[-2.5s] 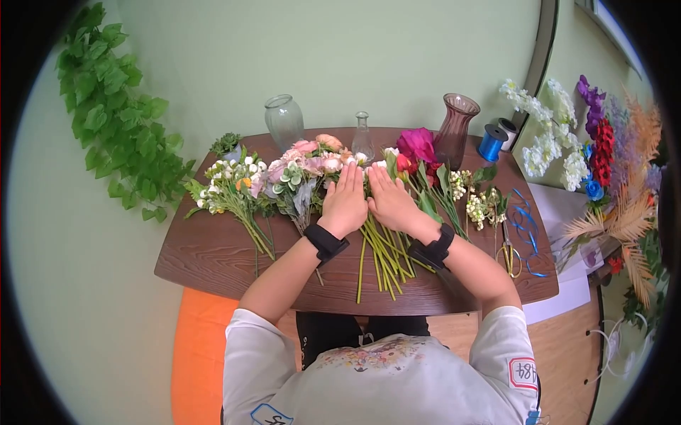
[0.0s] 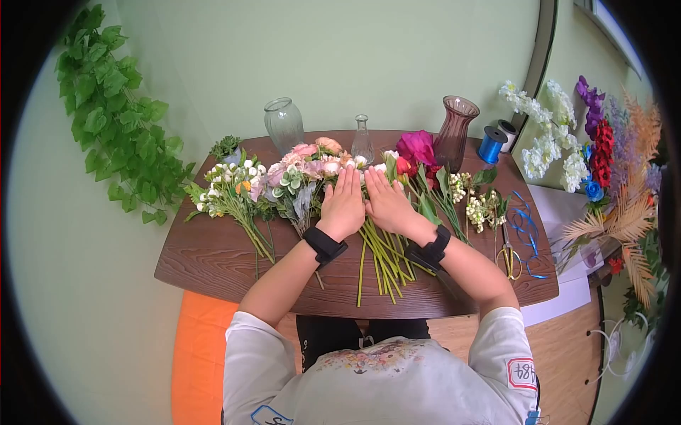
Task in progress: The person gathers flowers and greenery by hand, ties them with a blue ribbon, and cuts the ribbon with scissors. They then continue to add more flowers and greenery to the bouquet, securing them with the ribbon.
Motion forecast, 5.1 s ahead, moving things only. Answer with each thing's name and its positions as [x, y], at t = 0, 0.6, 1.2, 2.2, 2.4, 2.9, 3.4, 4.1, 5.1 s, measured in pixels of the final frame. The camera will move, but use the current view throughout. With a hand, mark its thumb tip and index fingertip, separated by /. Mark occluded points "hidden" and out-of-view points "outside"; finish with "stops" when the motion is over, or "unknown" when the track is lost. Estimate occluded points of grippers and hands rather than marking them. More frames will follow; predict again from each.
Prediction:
white peony bunch: [236, 199] [236, 199] [236, 199] [228, 197] [225, 197] [262, 117] [326, 101] [338, 123] [336, 164]

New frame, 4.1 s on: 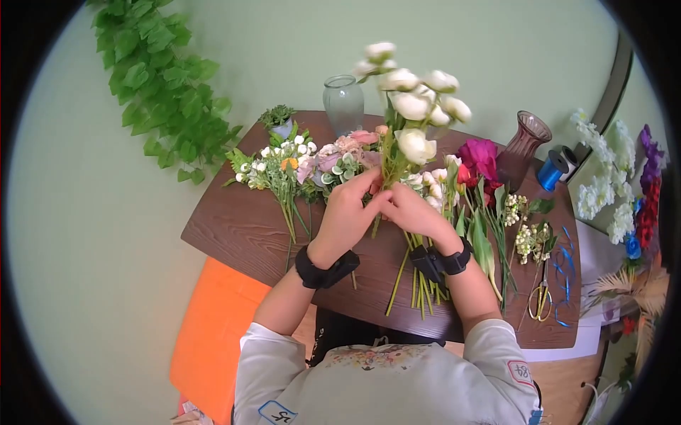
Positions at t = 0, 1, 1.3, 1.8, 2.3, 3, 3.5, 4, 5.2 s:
white peony bunch: [410, 119] [399, 163] [434, 113] [433, 103] [421, 100] [417, 102] [414, 112] [379, 99] [379, 128]
white rose and baby's breath bunch: [268, 170] [268, 170] [268, 170] [265, 171] [237, 116] [287, 92] [331, 87] [329, 90] [315, 120]
left hand: [387, 196]/[384, 168] [396, 211]/[387, 181] [285, 176]/[282, 177] [289, 205]/[279, 210] [272, 159]/[261, 166] [338, 151]/[323, 157] [357, 149]/[351, 154] [368, 158]/[374, 149] [392, 178]/[382, 178]
right hand: [379, 205]/[376, 190] [390, 205]/[381, 184] [389, 188]/[400, 196] [395, 183]/[407, 186] [400, 181]/[405, 172] [376, 191]/[379, 186] [380, 191]/[384, 183] [381, 189]/[383, 168] [385, 191]/[383, 183]

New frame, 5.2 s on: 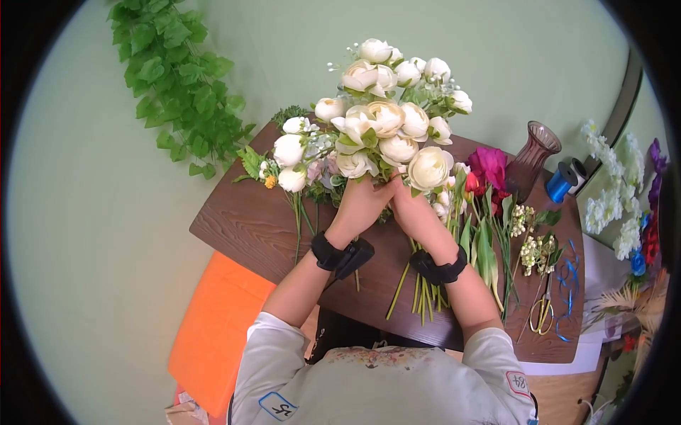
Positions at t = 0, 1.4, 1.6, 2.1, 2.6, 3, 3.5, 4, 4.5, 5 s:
white peony bunch: [388, 133] [408, 136] [418, 141] [415, 144] [519, 121] [488, 116] [474, 114] [469, 110] [502, 107] [524, 111]
white rose and baby's breath bunch: [325, 122] [334, 129] [343, 123] [341, 138] [473, 85] [418, 87] [402, 91] [394, 93] [418, 78] [456, 83]
orange flower stem: [296, 168] [296, 168] [296, 168] [296, 168] [296, 168] [299, 169] [288, 169] [278, 154] [418, 186] [412, 175]
left hand: [399, 182]/[389, 182] [405, 188]/[396, 178] [407, 193]/[403, 171] [411, 208]/[406, 172] [292, 205]/[283, 199] [303, 209]/[294, 209] [296, 206]/[289, 207] [286, 195]/[284, 197] [388, 231]/[384, 226] [387, 218]/[384, 212]
right hand: [391, 195]/[390, 187] [386, 198]/[382, 189] [386, 196]/[382, 183] [386, 204]/[388, 186] [453, 165]/[455, 166] [438, 174]/[435, 171] [432, 177]/[429, 175] [434, 176]/[430, 178] [449, 170]/[446, 168] [460, 165]/[461, 161]

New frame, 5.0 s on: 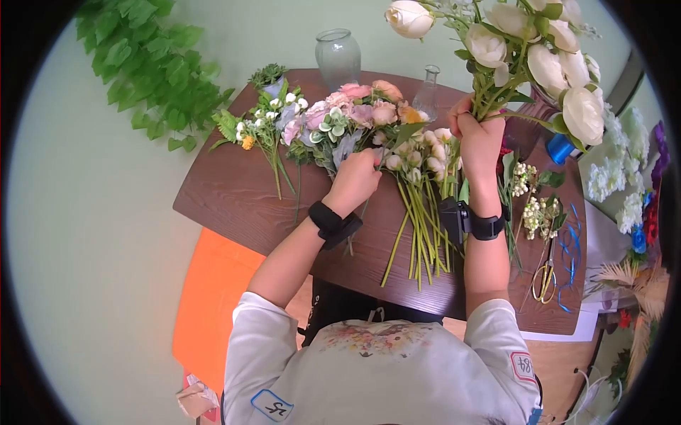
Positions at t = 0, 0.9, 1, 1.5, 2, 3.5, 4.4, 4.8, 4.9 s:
white peony bunch: [534, 58] [477, 43] [461, 41] [444, 51] [479, 59] [434, 95] [463, 98] [448, 116] [437, 82]
white rose and baby's breath bunch: [452, 21] [397, 22] [371, 39] [356, 51] [390, 34] [347, 84] [353, 118] [356, 140] [323, 112]
white rose and baby's breath bunch: [271, 122] [271, 122] [267, 124] [241, 107] [353, 2] [386, 25] [336, 50] [328, 73] [326, 47]
left hand: [377, 175]/[374, 169] [271, 156]/[260, 154] [279, 168]/[265, 167] [256, 148]/[251, 157] [371, 122]/[357, 120] [415, 148]/[400, 115] [420, 153]/[415, 127] [385, 157]/[372, 134] [412, 147]/[391, 114]
right hand: [459, 114]/[461, 110] [437, 125]/[435, 121] [433, 131]/[429, 134] [428, 133]/[426, 138] [412, 138]/[406, 142] [415, 144]/[410, 141] [398, 155]/[398, 128] [393, 154]/[394, 128] [390, 147]/[394, 123]

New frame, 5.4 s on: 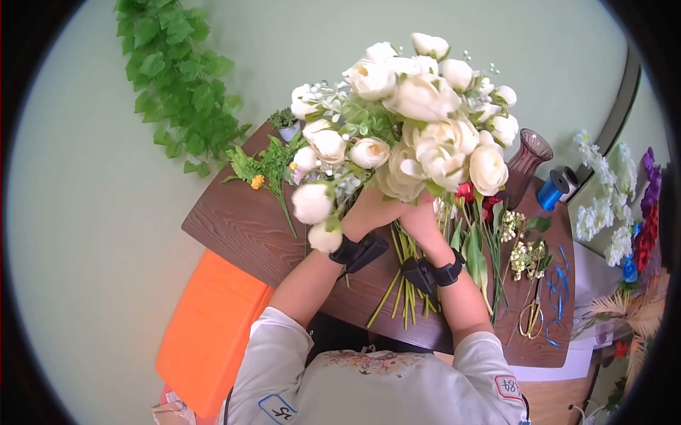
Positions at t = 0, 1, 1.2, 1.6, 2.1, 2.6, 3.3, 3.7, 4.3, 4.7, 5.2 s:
white peony bunch: [436, 140] [159, 131] [176, 141] [240, 166] [282, 203] [339, 158] [362, 155] [379, 149] [384, 164] [358, 153] [380, 167]
white rose and baby's breath bunch: [343, 178] [116, 186] [128, 200] [200, 225] [227, 247] [276, 202] [298, 201] [324, 196] [331, 210] [300, 205] [317, 210]
white rose and baby's breath bunch: [338, 112] [110, 146] [118, 162] [173, 183] [203, 206] [255, 153] [274, 163] [295, 160] [326, 158] [274, 172] [291, 170]
green fern bunch with orange flower: [268, 167] [268, 167] [268, 167] [254, 128] [240, 84] [314, 59] [265, 71] [292, 63] [289, 89] [265, 85] [308, 68]
left hand: [421, 197]/[416, 174] [221, 152]/[220, 171] [219, 176]/[216, 191] [245, 201]/[241, 191] [268, 221]/[261, 203] [300, 197]/[298, 178] [304, 177]/[311, 163] [319, 185]/[325, 172] [314, 177]/[324, 167] [310, 178]/[315, 162] [337, 191]/[332, 167]
right hand: [392, 196]/[389, 181] [328, 196]/[329, 194] [281, 212]/[287, 216] [283, 209]/[284, 208] [324, 185]/[321, 181] [339, 188]/[335, 180] [345, 194]/[338, 177] [345, 195]/[337, 178] [344, 200]/[340, 190] [340, 206]/[344, 185] [351, 214]/[346, 176]

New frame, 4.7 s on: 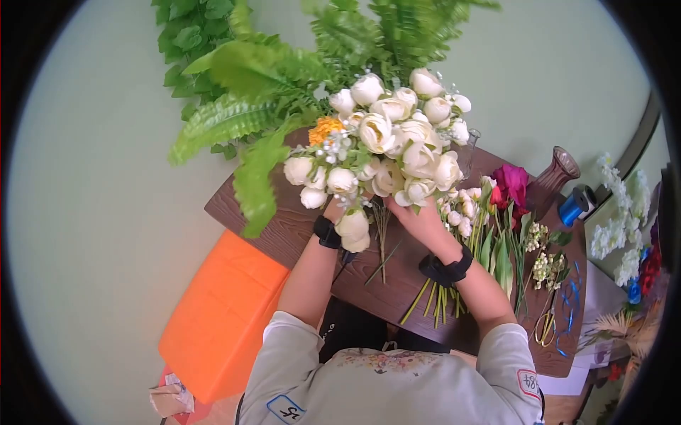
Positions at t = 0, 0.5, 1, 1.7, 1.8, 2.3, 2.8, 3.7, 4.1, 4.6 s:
white peony bunch: [413, 151] [437, 168] [439, 153] [448, 148] [447, 153] [487, 131] [480, 131] [476, 122] stops
white rose and baby's breath bunch: [349, 197] [370, 202] [365, 178] [379, 174] [378, 180] [445, 158] [417, 154] [417, 152] [412, 147] [418, 144]
white rose and baby's breath bunch: [325, 159] [347, 160] [349, 131] [360, 126] [359, 130] [406, 108] [392, 111] [379, 111] stops
green fern bunch with orange flower: [325, 69] [384, 60] [397, 47] [415, 45] [414, 48] [460, 36] [458, 38] [435, 32] [436, 33] [441, 35]
left hand: [364, 170]/[367, 155] [393, 186]/[389, 162] [411, 200]/[404, 170] [417, 199]/[411, 168] [414, 199]/[409, 170] [417, 194]/[416, 189] [415, 197]/[410, 159] [394, 148]/[397, 135] [392, 148]/[393, 131] [400, 147]/[393, 108]
right hand: [390, 201]/[396, 181] [408, 210]/[406, 172] [402, 197]/[401, 167] [404, 191]/[403, 169] [403, 194]/[402, 171] [411, 178]/[403, 164] [411, 173]/[409, 159] [405, 172]/[398, 157] [408, 168]/[402, 149] [407, 170]/[398, 156]

